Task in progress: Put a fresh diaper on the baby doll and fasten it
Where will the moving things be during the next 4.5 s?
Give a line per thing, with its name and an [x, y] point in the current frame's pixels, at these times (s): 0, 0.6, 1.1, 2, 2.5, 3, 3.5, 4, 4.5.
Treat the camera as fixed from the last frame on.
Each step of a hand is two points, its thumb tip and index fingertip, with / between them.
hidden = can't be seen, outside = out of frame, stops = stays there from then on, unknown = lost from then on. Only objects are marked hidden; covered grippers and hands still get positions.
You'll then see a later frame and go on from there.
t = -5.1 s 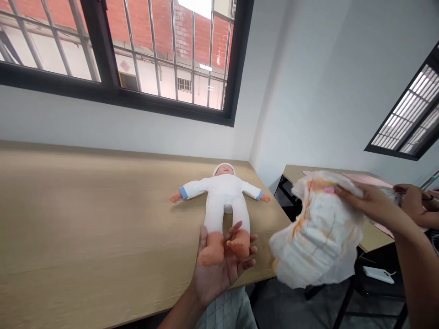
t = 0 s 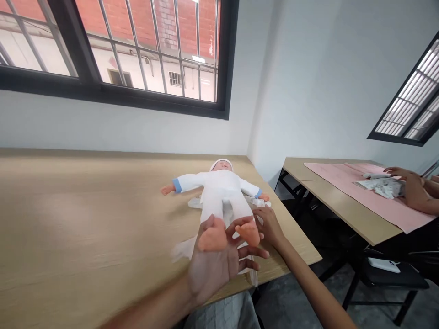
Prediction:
white printed diaper: [230, 228] [237, 247] [226, 225] [227, 231] [226, 236] [227, 239] [227, 243] [227, 243] [227, 238]
left hand: [218, 215]/[252, 221] [223, 217]/[240, 222] [223, 244]/[240, 251] [225, 257]/[237, 263] [195, 289]/[230, 278] [204, 298]/[206, 312] [209, 250]/[208, 219] [205, 249]/[207, 215] [202, 247]/[209, 220]
right hand: [256, 215]/[251, 218] [256, 216]/[253, 222] [254, 217]/[253, 223] [254, 218]/[254, 224] [254, 218]/[254, 224] [256, 215]/[256, 221] [240, 250]/[233, 253] [257, 248]/[244, 247] [260, 242]/[248, 247]

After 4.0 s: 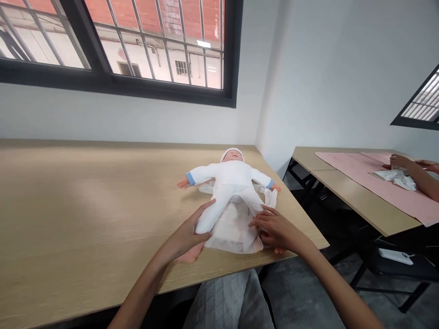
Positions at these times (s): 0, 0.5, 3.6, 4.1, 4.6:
white printed diaper: [233, 228] [234, 222] [234, 186] stops
left hand: [213, 231]/[215, 201] [211, 229]/[217, 205] [224, 177]/[230, 179] [226, 177]/[232, 178] [222, 176]/[218, 175]
right hand: [263, 233]/[250, 231] [266, 228]/[254, 232] [246, 187]/[246, 197] [247, 185]/[253, 194] [258, 179]/[254, 185]

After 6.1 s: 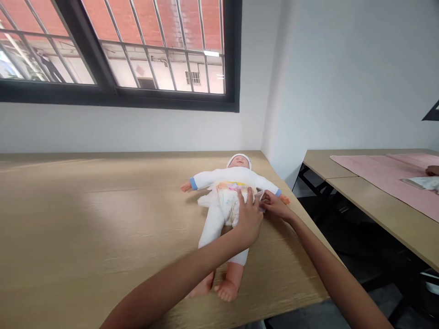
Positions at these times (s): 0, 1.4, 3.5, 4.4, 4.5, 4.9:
left hand: [259, 217]/[260, 210] [263, 198]/[260, 200] [271, 221]/[262, 198] [268, 217]/[261, 204] stops
right hand: [258, 203]/[258, 199] [265, 196]/[265, 183] unknown

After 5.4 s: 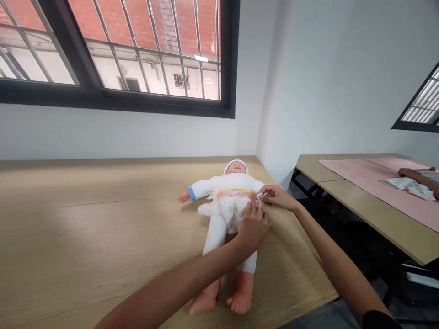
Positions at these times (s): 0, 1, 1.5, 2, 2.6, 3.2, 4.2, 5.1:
white printed diaper: [233, 205] [228, 201] [234, 208] [234, 207] [238, 206] [244, 207] [234, 209] [236, 209]
left hand: [270, 221]/[263, 215] [267, 217]/[261, 204] [227, 190]/[230, 191] [213, 206]/[212, 206] [204, 207]/[211, 196] [193, 197]/[203, 185] [223, 191]/[225, 191] [229, 195]/[224, 196]
right hand: [260, 198]/[259, 198] [260, 186]/[260, 186] [252, 198]/[249, 198] [257, 193]/[256, 196] [207, 210]/[208, 208] [211, 208]/[216, 206] [226, 187]/[231, 190] [237, 195]/[246, 193]

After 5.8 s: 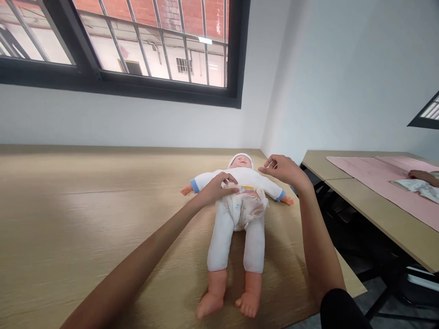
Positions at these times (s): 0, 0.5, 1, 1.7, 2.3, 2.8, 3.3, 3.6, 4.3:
left hand: [240, 190]/[236, 186] [236, 193]/[233, 187] [235, 195]/[232, 192] [239, 190]/[234, 191] [239, 191]/[227, 191] [240, 190]/[231, 191] [239, 190]/[227, 192] stops
right hand: [260, 169]/[267, 170] [257, 191]/[253, 185] [251, 198]/[253, 193] [249, 195]/[252, 193] [251, 193]/[252, 193] [251, 193]/[252, 193] [251, 193]/[252, 193] [252, 192]/[251, 191] [255, 197]/[255, 193]

